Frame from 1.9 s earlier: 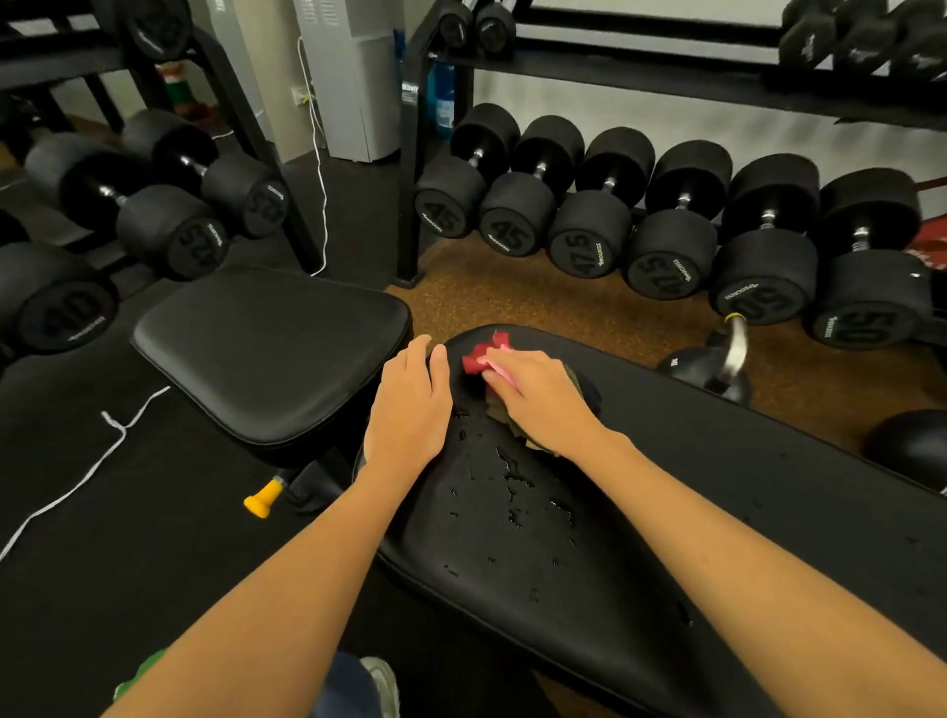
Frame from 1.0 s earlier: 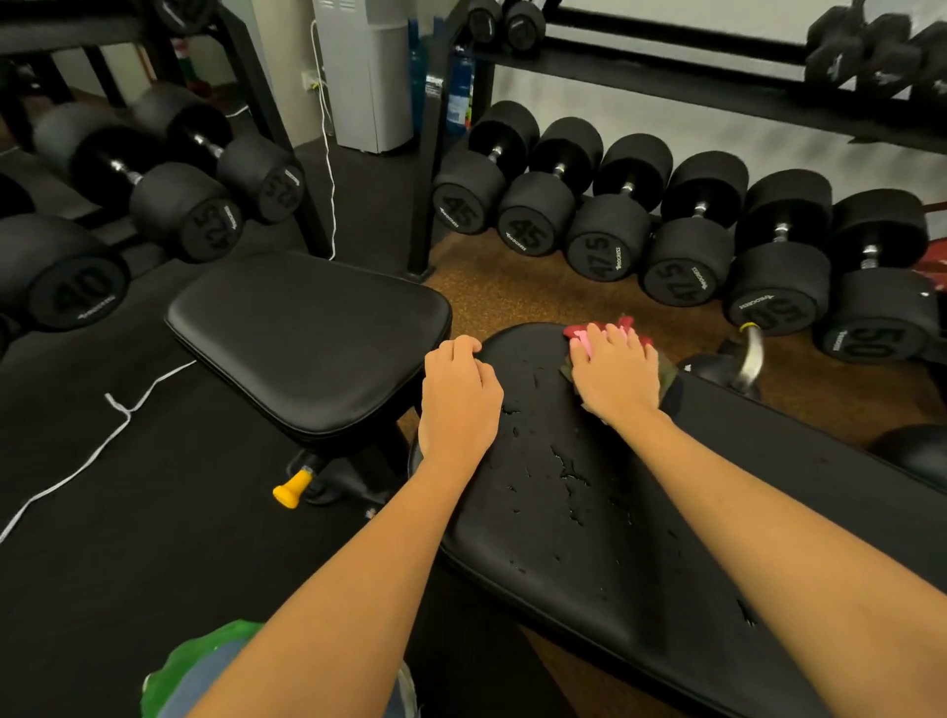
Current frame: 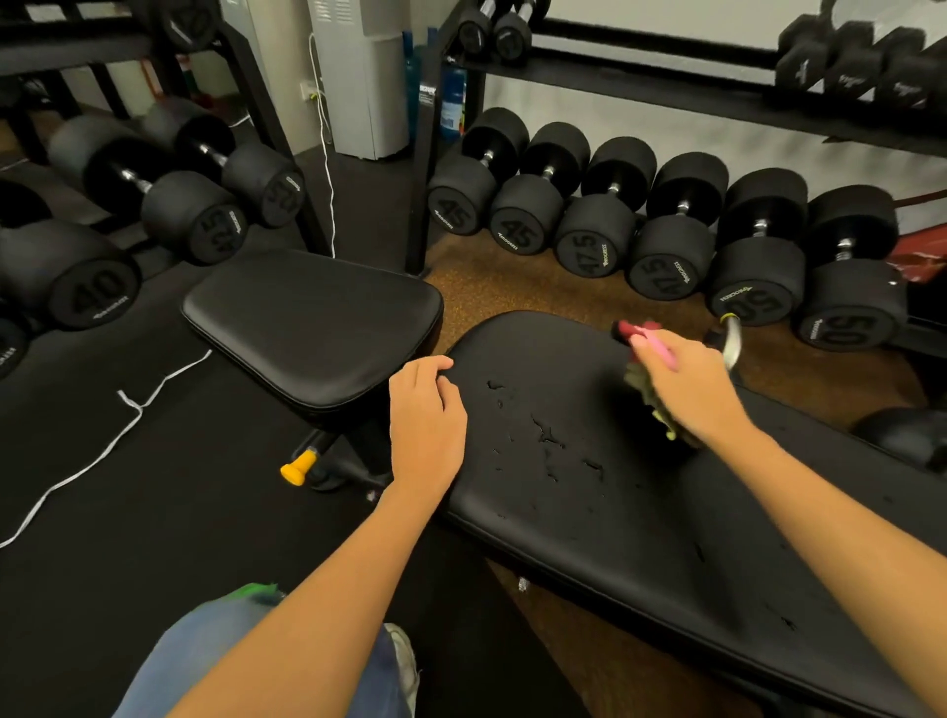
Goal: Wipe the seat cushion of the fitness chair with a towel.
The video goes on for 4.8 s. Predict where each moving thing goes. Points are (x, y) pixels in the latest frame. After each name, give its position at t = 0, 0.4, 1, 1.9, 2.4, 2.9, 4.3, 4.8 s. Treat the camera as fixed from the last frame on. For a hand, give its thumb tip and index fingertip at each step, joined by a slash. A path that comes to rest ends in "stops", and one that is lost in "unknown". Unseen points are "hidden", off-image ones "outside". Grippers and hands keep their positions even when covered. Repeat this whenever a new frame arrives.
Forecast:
red, pink and olive towel: (651, 378) (674, 387) (507, 363) (591, 372) (484, 379) (456, 486) (531, 530) (665, 416)
left hand: (442, 377)/(451, 358) (439, 372)/(444, 356) (422, 369)/(428, 351) (417, 370)/(420, 355) (384, 357)/(404, 351) (433, 376)/(433, 365) (454, 374)/(447, 409) (444, 372)/(437, 421)
right hand: (638, 331)/(627, 359) (642, 355)/(646, 383) (469, 350)/(461, 344) (567, 348)/(558, 346) (445, 373)/(433, 369) (422, 512)/(404, 492) (502, 560)/(474, 538) (625, 382)/(624, 406)

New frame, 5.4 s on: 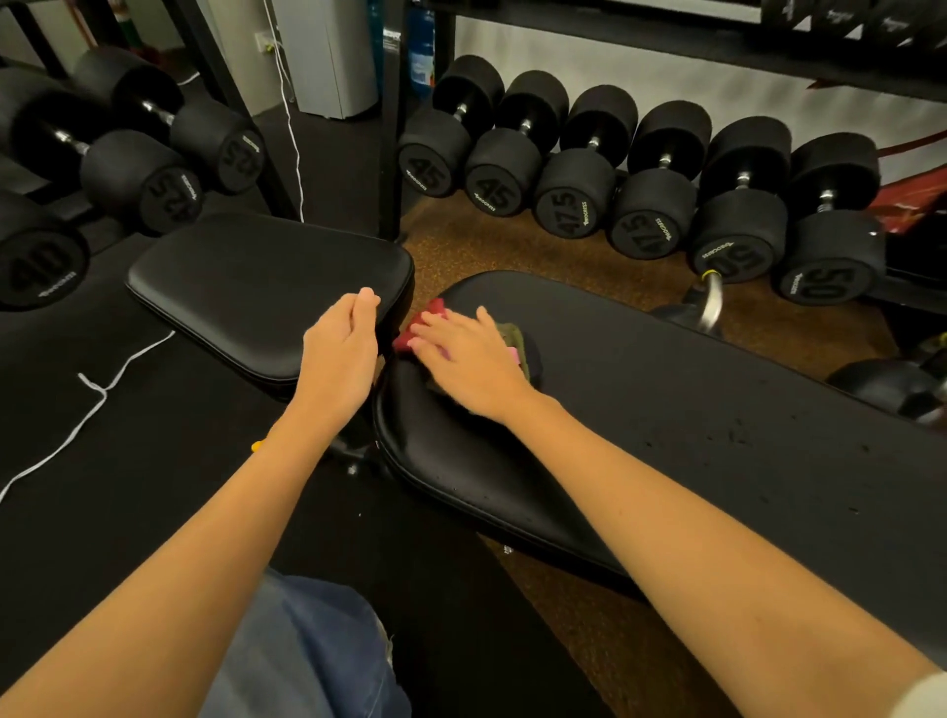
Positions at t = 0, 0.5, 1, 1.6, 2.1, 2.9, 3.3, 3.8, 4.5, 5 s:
red, pink and olive towel: (463, 348) (453, 367) (434, 379) (484, 445) (524, 468) (489, 411) (546, 441) (461, 350) (456, 466) (591, 525)
left hand: (367, 289)/(382, 313) (530, 368)/(518, 323) (482, 366)/(440, 321) (562, 440)/(501, 404) (448, 357)/(454, 341) (386, 352)/(406, 337) (394, 349)/(413, 363) (317, 337)/(330, 324) (353, 313)/(384, 319) (441, 369)/(450, 359)
right hand: (422, 336)/(411, 333) (615, 298)/(609, 293) (630, 313)/(640, 298) (636, 333)/(641, 314) (488, 439)/(473, 396) (438, 403)/(432, 371) (524, 417)/(502, 402) (417, 333)/(419, 342) (408, 487)/(386, 455) (546, 552)/(515, 510)

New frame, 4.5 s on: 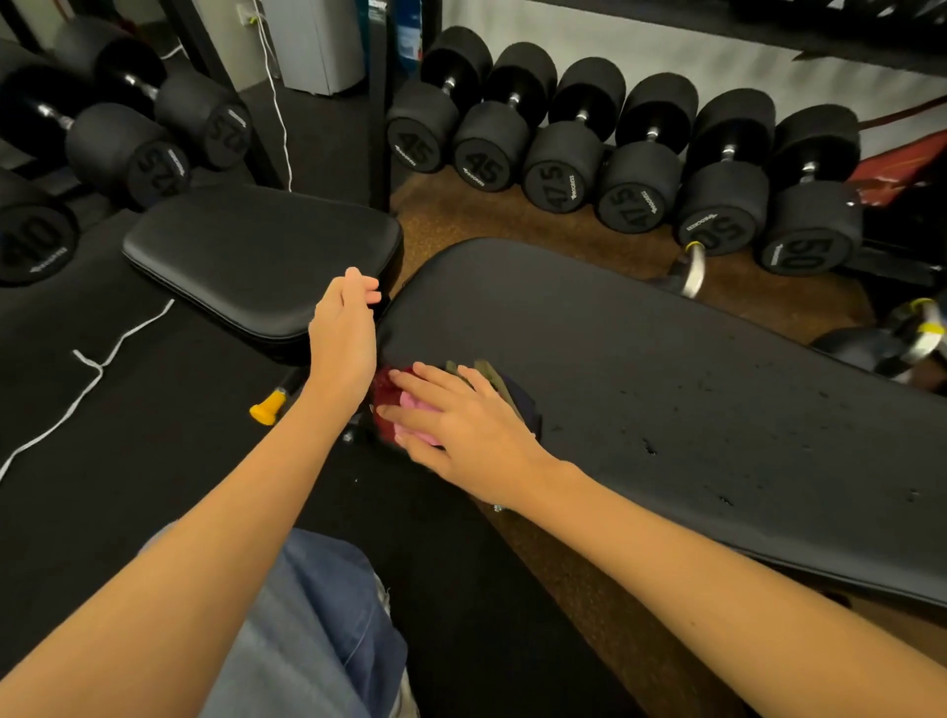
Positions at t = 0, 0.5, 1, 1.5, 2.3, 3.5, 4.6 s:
red, pink and olive towel: (448, 415) (572, 464) (716, 488) (573, 454) (682, 489) (866, 495) (559, 421)
left hand: (350, 271)/(380, 278) (433, 323)/(442, 316) (458, 339)/(445, 321) (451, 322)/(463, 351) (456, 324)/(449, 321) (448, 332)/(432, 317) (453, 331)/(440, 318)
right hand: (404, 432)/(383, 405) (530, 487)/(503, 452) (706, 463)/(704, 422) (533, 425)/(547, 401) (639, 472)/(639, 439) (922, 457)/(881, 440) (517, 409)/(531, 380)

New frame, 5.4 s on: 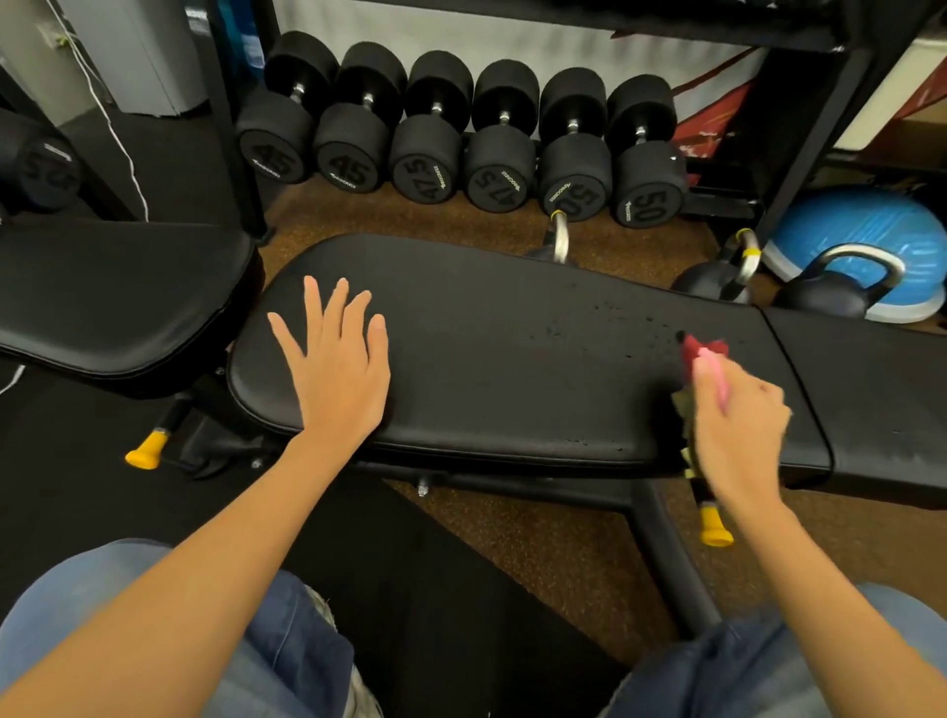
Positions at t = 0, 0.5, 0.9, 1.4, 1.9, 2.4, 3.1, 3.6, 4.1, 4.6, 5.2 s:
red, pink and olive towel: (704, 400) (705, 368) (532, 340) (551, 381) (515, 346) (560, 361) (455, 346) (508, 348) (462, 370) (491, 420) (504, 396)
right hand: (715, 358)/(696, 394) (680, 332)/(682, 339) (505, 335)/(496, 324) (528, 383)/(510, 367) (482, 337)/(477, 340) (527, 349)/(515, 336) (416, 336)/(404, 330) (500, 310)/(482, 328) (429, 360)/(421, 351) (461, 397)/(455, 419) (462, 393)/(463, 381)

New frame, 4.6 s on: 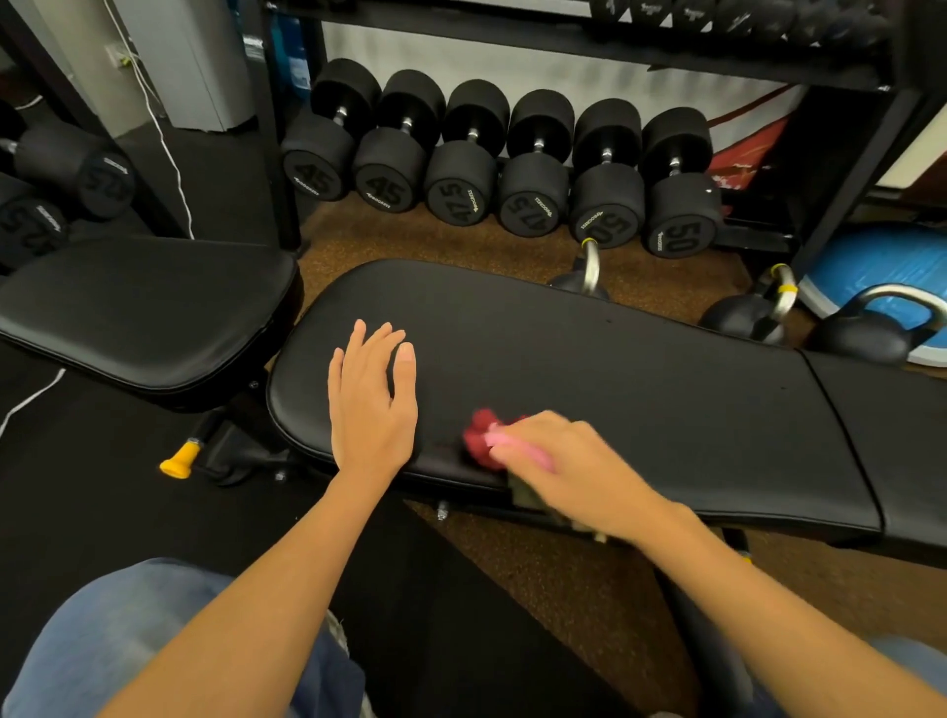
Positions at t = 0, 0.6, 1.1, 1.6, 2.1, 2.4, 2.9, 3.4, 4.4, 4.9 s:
red, pink and olive towel: (528, 466) (538, 438) (586, 471) (839, 464) (776, 359) (653, 323) (552, 317) (683, 364) (581, 379) (613, 420)
left hand: (399, 348)/(402, 333) (406, 352)/(408, 343) (407, 361)/(402, 336) (489, 344)/(473, 314) (509, 342)/(489, 316) (507, 339)/(485, 315) (496, 333)/(478, 313) (497, 327)/(485, 312) (496, 328)/(485, 318) (497, 329)/(491, 325)
right hand: (499, 441)/(490, 462) (496, 433)/(496, 419) (566, 442)/(560, 457) (806, 415)/(810, 414) (751, 328)/(749, 344) (627, 297)/(621, 308) (524, 301)/(515, 303) (671, 329)/(656, 349) (543, 366)/(542, 341) (586, 425)/(565, 396)

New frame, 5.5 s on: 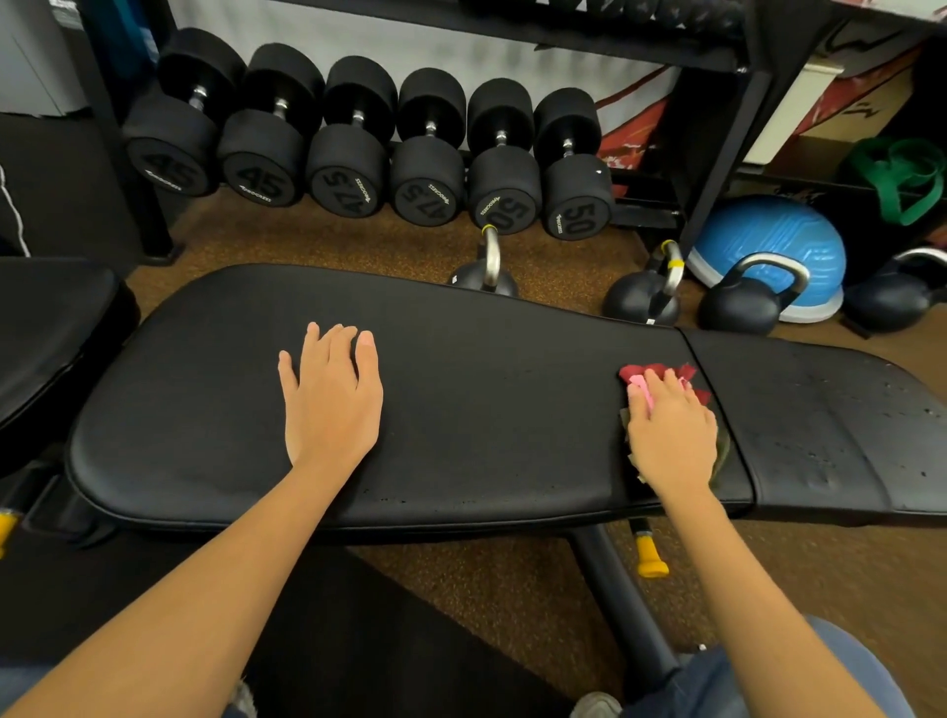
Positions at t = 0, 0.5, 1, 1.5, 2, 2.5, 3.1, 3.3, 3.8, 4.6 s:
red, pink and olive towel: (672, 417) (493, 453) (716, 443) (651, 438) (513, 461) (686, 448) (488, 491) (647, 463) (699, 439) (517, 484)
left hand: (359, 339)/(358, 337) (359, 338)/(360, 336) (365, 340)/(363, 336) (360, 340)/(361, 342) (360, 341)/(363, 345) (374, 357)/(361, 331) (364, 400)/(377, 370) (358, 439)/(368, 409) (366, 430)/(364, 402) (358, 430)/(355, 405)
right hand: (641, 383)/(639, 387) (462, 428)/(444, 421) (680, 408)/(678, 385) (608, 417)/(632, 386) (487, 432)/(465, 419) (636, 416)/(652, 407) (475, 450)/(456, 449) (646, 404)/(620, 416) (662, 438)/(648, 403) (491, 514)/(475, 470)

